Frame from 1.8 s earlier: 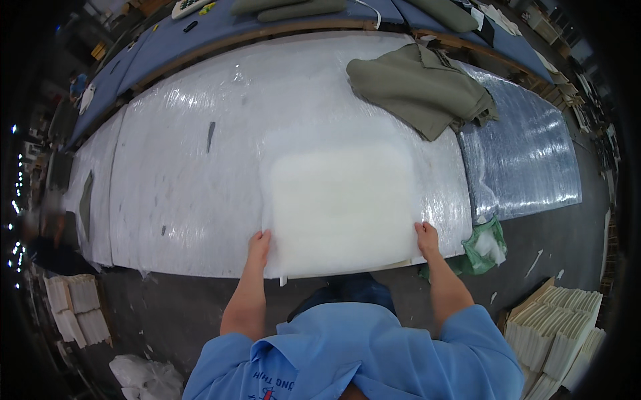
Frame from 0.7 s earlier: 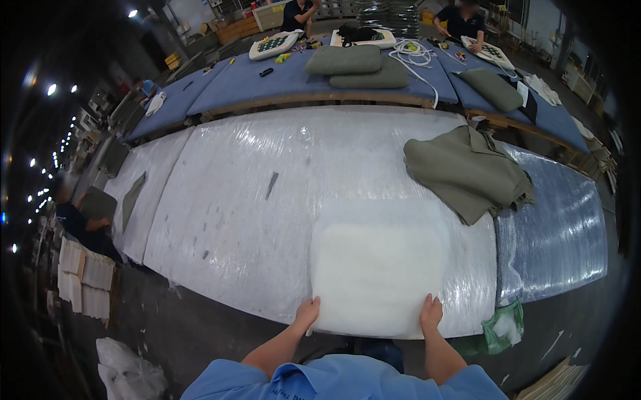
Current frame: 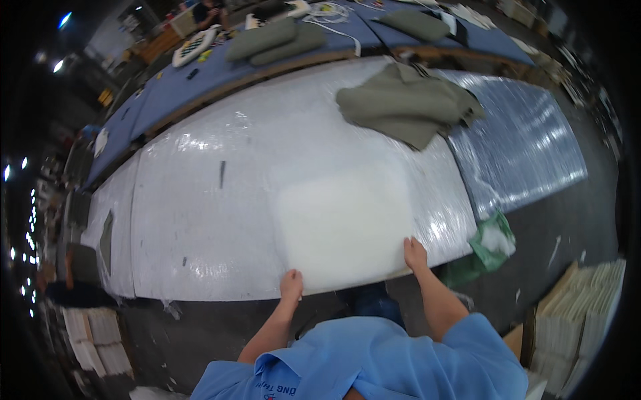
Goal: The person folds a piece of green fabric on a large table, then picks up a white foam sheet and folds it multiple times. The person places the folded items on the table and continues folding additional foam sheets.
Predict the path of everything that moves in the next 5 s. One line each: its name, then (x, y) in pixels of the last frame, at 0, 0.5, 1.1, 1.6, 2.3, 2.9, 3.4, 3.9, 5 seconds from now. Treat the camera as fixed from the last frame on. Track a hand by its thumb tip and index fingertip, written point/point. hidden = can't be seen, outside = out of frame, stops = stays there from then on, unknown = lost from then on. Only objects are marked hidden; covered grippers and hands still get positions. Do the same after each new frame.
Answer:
left hand: (304, 267)/(299, 267) (286, 263)/(296, 270) (281, 252)/(287, 260) (274, 255)/(275, 260) (301, 267)/(300, 273) (298, 259)/(308, 264) (307, 271)/(302, 274) (291, 261)/(283, 262) (278, 226)/(286, 232)
right hand: (408, 236)/(412, 240) (426, 231)/(419, 241) (422, 228)/(424, 234) (427, 227)/(429, 230) (400, 242)/(411, 244) (404, 237)/(412, 248) (398, 253)/(414, 253) (411, 224)/(426, 221) (410, 195)/(408, 202)

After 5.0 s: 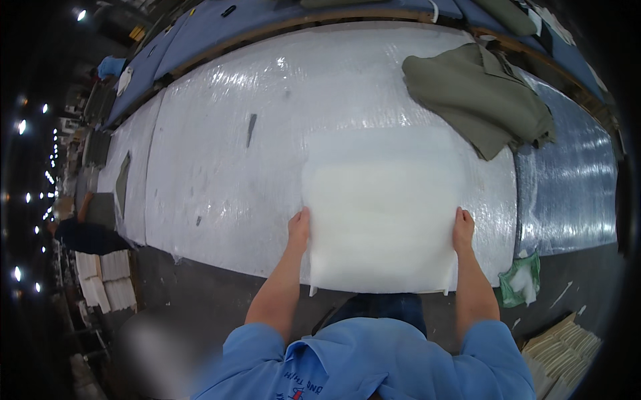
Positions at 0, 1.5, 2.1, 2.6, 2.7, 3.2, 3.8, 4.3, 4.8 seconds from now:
white foam pad with fiber wrap: (383, 215) (383, 215) (384, 217) (374, 212) (377, 209) (379, 210) (379, 219) (384, 220) (371, 223)
left hand: (304, 206)/(312, 214) (311, 218)/(316, 228) (320, 198)/(313, 194) (311, 187)/(313, 193) (313, 185)/(317, 190) (317, 174)/(311, 173) (317, 168)/(315, 181) (272, 175)/(283, 179) (259, 184)/(270, 189)
right hand: (458, 205)/(453, 211) (448, 216)/(443, 223) (449, 203)/(453, 205) (440, 193)/(443, 204) (442, 192)/(445, 202) (448, 186)/(450, 184) (444, 174)/(445, 191) (494, 202)/(479, 190) (472, 241)/(462, 222)

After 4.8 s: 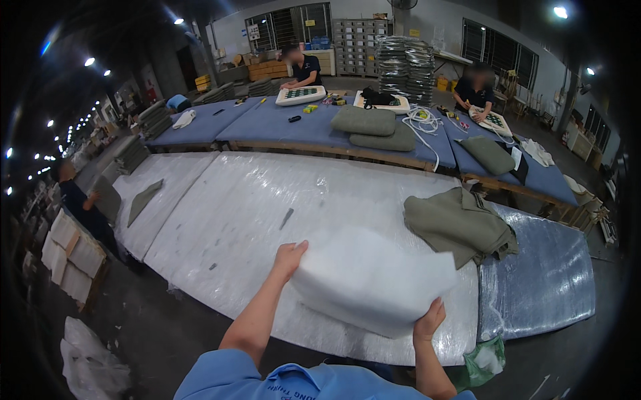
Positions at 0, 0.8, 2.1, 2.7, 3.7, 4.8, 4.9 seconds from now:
white foam pad with fiber wrap: (371, 283) (357, 285) (359, 303) (357, 308) (357, 306) (342, 306) (338, 307)
left hand: (306, 242)/(307, 251) (265, 279)/(260, 277) (357, 294)/(334, 281) (316, 267)/(304, 257) (367, 314)/(341, 308) (426, 340)/(416, 328) (424, 345)/(415, 338)
right hand: (436, 299)/(429, 291) (409, 327)/(404, 329) (365, 265)/(347, 279) (365, 278)/(351, 293) (366, 277)/(351, 291) (350, 289)/(344, 295) (349, 290)/(343, 296)

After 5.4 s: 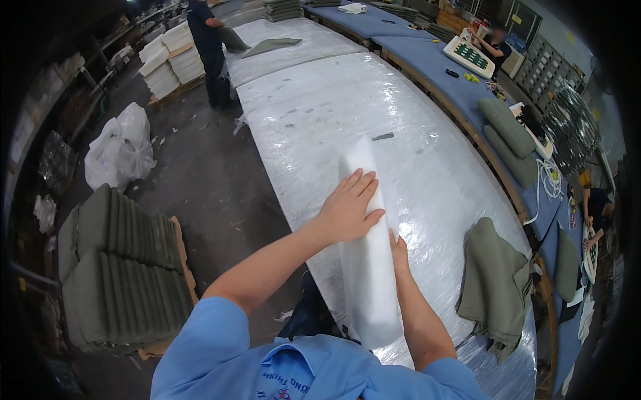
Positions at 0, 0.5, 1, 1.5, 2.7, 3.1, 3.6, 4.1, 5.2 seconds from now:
white foam pad with fiber wrap: (368, 248) (374, 253) (387, 254) (376, 249) (363, 253) (353, 251) (348, 243) (329, 252) (330, 250)
left hand: (377, 208)/(372, 183) (408, 192)/(394, 188) (349, 237)/(347, 231) (388, 243)/(375, 215) (371, 179)/(366, 155) (375, 191)/(372, 177) (365, 297)/(375, 271) (327, 226)/(325, 198) (330, 174)/(333, 160)
right hand: (387, 229)/(381, 230) (393, 232)/(386, 234) (421, 249)/(411, 248) (414, 248)/(404, 245) (385, 233)/(376, 234) (376, 231)/(366, 231) (369, 232)/(358, 233) (351, 235)/(342, 234) (350, 236)/(341, 234)

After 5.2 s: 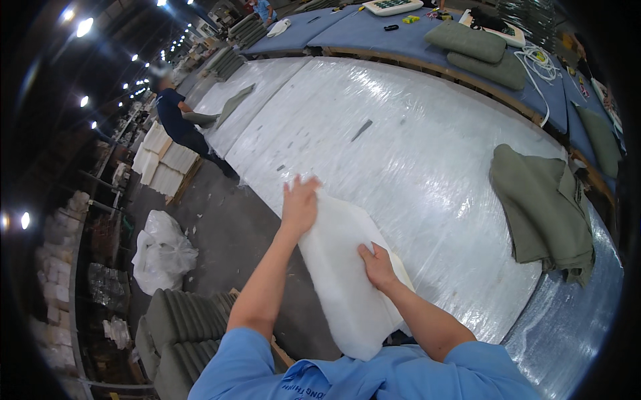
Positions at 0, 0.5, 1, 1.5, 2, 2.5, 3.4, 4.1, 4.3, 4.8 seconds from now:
left hand: (311, 202)/(310, 188) (336, 258)/(299, 230) (333, 260)/(296, 234) (339, 253)/(299, 228) (337, 256)/(302, 228) (330, 259)/(297, 231) (330, 258)/(299, 232) (311, 239)/(287, 216) (315, 236)/(290, 212) (318, 232)/(292, 208)
right hand: (360, 246)/(354, 247) (361, 245)/(357, 247) (346, 245)/(352, 244) (340, 245)/(351, 248) (341, 242)/(352, 246) (340, 236)/(351, 240) (326, 222)/(341, 218) (327, 227)/(336, 228) (331, 222)/(344, 220) (306, 202)/(325, 193)

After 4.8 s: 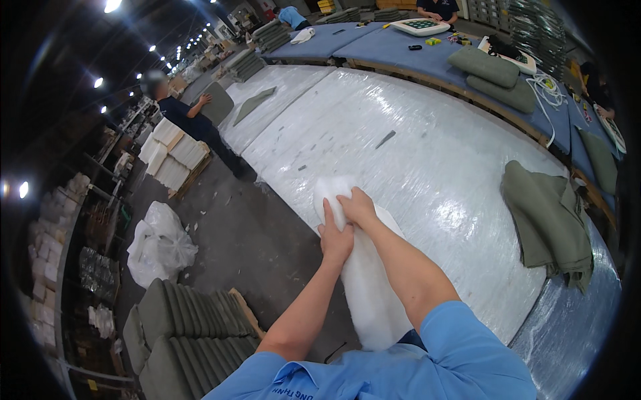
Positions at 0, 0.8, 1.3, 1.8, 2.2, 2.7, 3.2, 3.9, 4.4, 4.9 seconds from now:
white foam pad with fiber wrap: (371, 262) (364, 268) (368, 271) (364, 274) (362, 274) (364, 270) (366, 269) (367, 266) (372, 270) (377, 273)
left hand: (350, 225)/(324, 200) (339, 235)/(324, 211) (341, 235)/(325, 211) (326, 225)/(313, 208) (323, 205)/(322, 199) (331, 201)/(335, 200) (325, 193)/(322, 187) (356, 285)/(326, 260) (363, 285)/(340, 254) (366, 282)/(341, 252)
right hand: (337, 197)/(353, 191) (341, 189)/(356, 192) (347, 208)/(350, 214) (354, 218)/(358, 223) (342, 205)/(348, 206) (370, 215)/(374, 220) (372, 220)/(373, 222) (384, 252)/(383, 250) (376, 255)/(382, 258) (379, 284)/(387, 285)

